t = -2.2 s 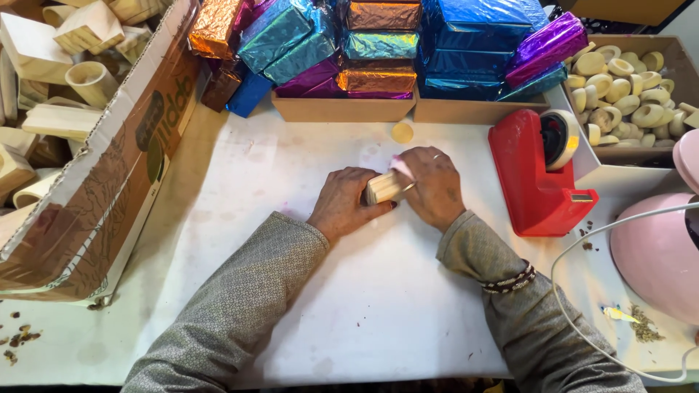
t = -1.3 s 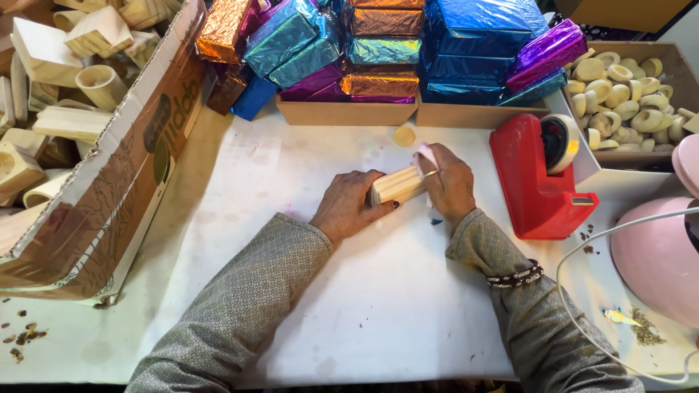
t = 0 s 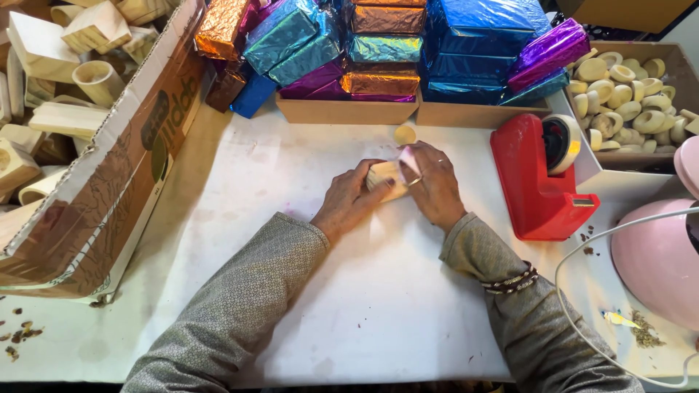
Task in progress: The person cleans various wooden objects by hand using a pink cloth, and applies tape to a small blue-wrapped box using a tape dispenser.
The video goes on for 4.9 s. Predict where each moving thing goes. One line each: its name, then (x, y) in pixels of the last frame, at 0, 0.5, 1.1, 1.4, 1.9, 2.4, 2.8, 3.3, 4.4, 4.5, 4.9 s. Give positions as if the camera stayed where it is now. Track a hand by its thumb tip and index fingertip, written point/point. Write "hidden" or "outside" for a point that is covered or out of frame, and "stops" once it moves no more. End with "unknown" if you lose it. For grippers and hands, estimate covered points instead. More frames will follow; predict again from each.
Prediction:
wooden box with swivel lid and two round recesses: (389, 180) (397, 181) (390, 199) (382, 203) (395, 186) (402, 187) (398, 190) (401, 191) (389, 193) (394, 192) (400, 185)
pink cloth: (408, 160) (440, 156) (398, 182) (385, 187) (428, 174) (431, 159) (376, 185) (437, 159) (407, 173) (415, 165) (437, 164)
left hand: (391, 188)/(383, 164) (399, 200)/(384, 170) (399, 220)/(386, 180) (392, 221)/(380, 187) (395, 210)/(386, 161) (396, 210)/(389, 160) (393, 219)/(379, 181) (395, 221)/(393, 169) (393, 215)/(386, 183) (393, 214)/(388, 182) (396, 193)/(390, 156)
right hand: (403, 169)/(403, 151) (436, 157)/(433, 152) (394, 192)/(394, 174) (384, 196)/(384, 175) (420, 168)/(419, 160) (426, 157)/(425, 152) (377, 197)/(375, 166) (434, 155)/(438, 142) (403, 178)/(406, 162) (414, 167)/(418, 158) (433, 155)/(430, 146)

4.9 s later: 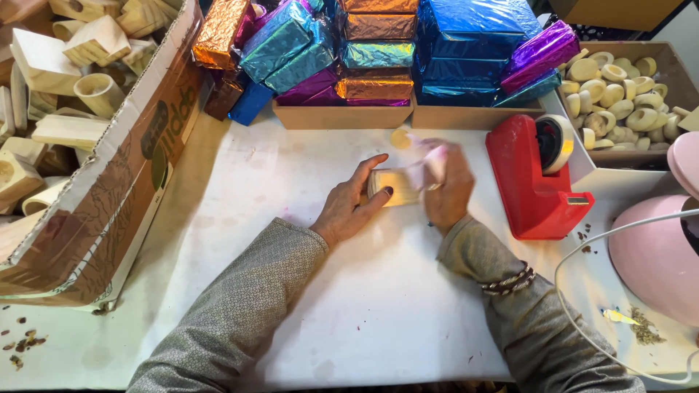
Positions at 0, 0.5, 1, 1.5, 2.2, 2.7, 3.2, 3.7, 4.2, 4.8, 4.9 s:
wooden box with swivel lid and two round recesses: (394, 186) (396, 182) (377, 198) (395, 186) (391, 191) (375, 206) (395, 194) stops
pink cloth: (430, 165) (424, 163) (384, 183) (429, 160) (416, 166) (376, 194) (422, 164) (424, 162) (425, 161) (407, 173) (416, 167)
left hand: (391, 194)/(384, 157) (395, 202)/(381, 164) (391, 217)/(378, 174) (395, 213)/(378, 175) (392, 213)/(374, 191) (390, 217)/(380, 189) stops
right hand: (426, 155)/(423, 147) (418, 159)/(421, 152) (385, 186)/(387, 163) (429, 152)/(422, 150) (409, 168)/(408, 167) (379, 199)/(378, 177) (421, 159)/(417, 158) (428, 155)/(422, 154) (425, 160)/(421, 153) (403, 178)/(403, 167) (412, 167)/(408, 162)

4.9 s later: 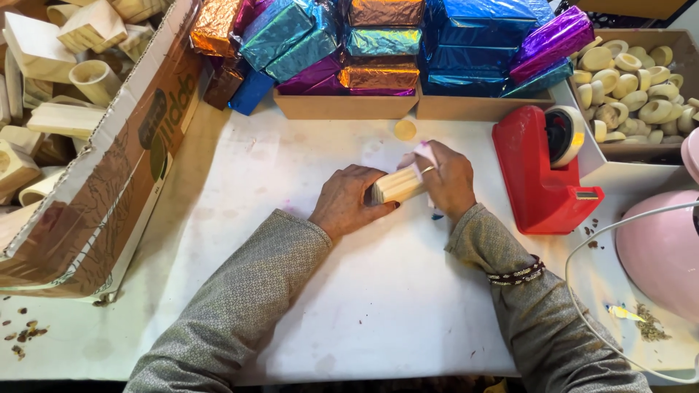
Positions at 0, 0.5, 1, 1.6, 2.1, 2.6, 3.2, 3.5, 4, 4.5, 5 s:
wooden box with swivel lid and two round recesses: (398, 186) (387, 189) (389, 169) (396, 178) (376, 187) (356, 171) (375, 191) (365, 181) (366, 173) (373, 166) (362, 160)
pink cloth: (423, 158) (402, 170) (414, 164) (433, 164) (407, 160) (413, 170) (393, 178) (385, 154) (394, 141) (404, 210) (381, 197)
left hand: (394, 209)/(385, 181) (376, 196)/(387, 171) (387, 186)/(384, 146) (384, 169)/(390, 147) (358, 151)/(389, 169) (320, 137)/(354, 142) (363, 155)/(386, 159) (343, 147)/(368, 147) (365, 155)/(373, 140) (380, 170)/(372, 136) (367, 159)/(360, 133)
right hand: (419, 158)/(414, 152) (396, 178)/(395, 154) (405, 164)/(411, 144) (423, 146)/(441, 130) (400, 171)/(423, 150) (405, 169)/(414, 154) (377, 195)/(397, 169) (396, 199)/(376, 165) (391, 188)/(377, 166) (395, 187)/(386, 173) (385, 187)/(375, 165)

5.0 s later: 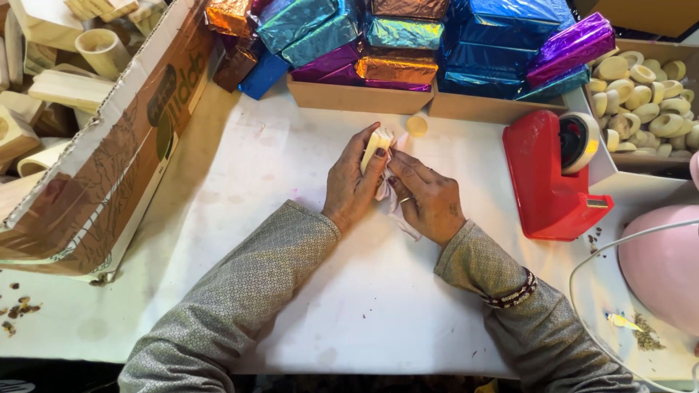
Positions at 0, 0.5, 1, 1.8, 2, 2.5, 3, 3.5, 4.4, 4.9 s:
wooden box with swivel lid and two round recesses: (376, 153) (383, 158) (356, 151) (373, 144) (382, 149) (365, 155) (389, 157) (374, 155) (388, 153) (373, 160)
pink cloth: (393, 191) (404, 208) (389, 164) (390, 181) (397, 222) (400, 182) (402, 199) (395, 202) (397, 211) (483, 116)
left hand: (382, 151)/(376, 124) (393, 163)/(385, 130) (332, 129)/(351, 120) (371, 151)/(371, 119) (381, 155)/(378, 120) (357, 136)/(367, 116) (390, 160)/(391, 129) (369, 142)/(383, 125) (376, 145)/(387, 125) (341, 127)/(369, 126)
right hand: (397, 181)/(389, 158) (401, 178)/(395, 164) (401, 190)/(384, 176) (385, 203)/(374, 189) (384, 201)/(376, 195) (411, 170)/(406, 158) (407, 179)/(401, 167) (399, 186)/(393, 174) (390, 204)/(379, 195) (461, 141)/(470, 114)

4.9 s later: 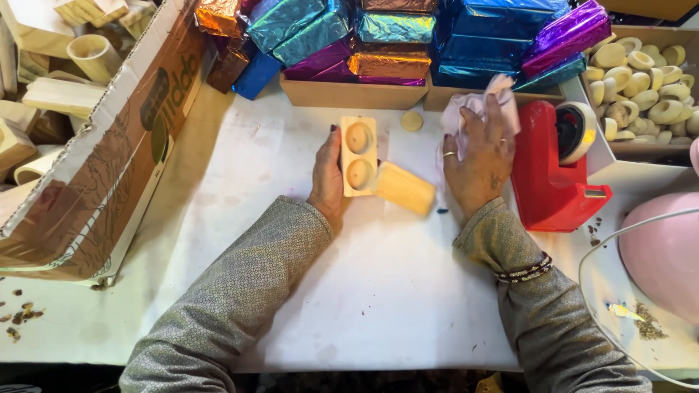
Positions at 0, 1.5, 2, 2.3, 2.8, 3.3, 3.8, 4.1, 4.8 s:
wooden box with swivel lid and two round recesses: (365, 163) (401, 170) stops
left hand: (333, 129)/(361, 128) (398, 193)/(394, 184) (386, 168)/(390, 146) (388, 170)/(390, 148) (386, 170)/(390, 149) (384, 167)/(388, 148) (382, 167)/(386, 149) (382, 167)/(385, 155) (382, 168)/(384, 159)
right hand: (454, 141)/(463, 113) (366, 232)/(361, 205) (405, 188)/(408, 184) (602, 69)/(576, 83) (617, 53)/(630, 30) (601, 66)/(622, 53) outside/(690, 59) (585, 68)/(600, 68) (586, 69)/(590, 55)

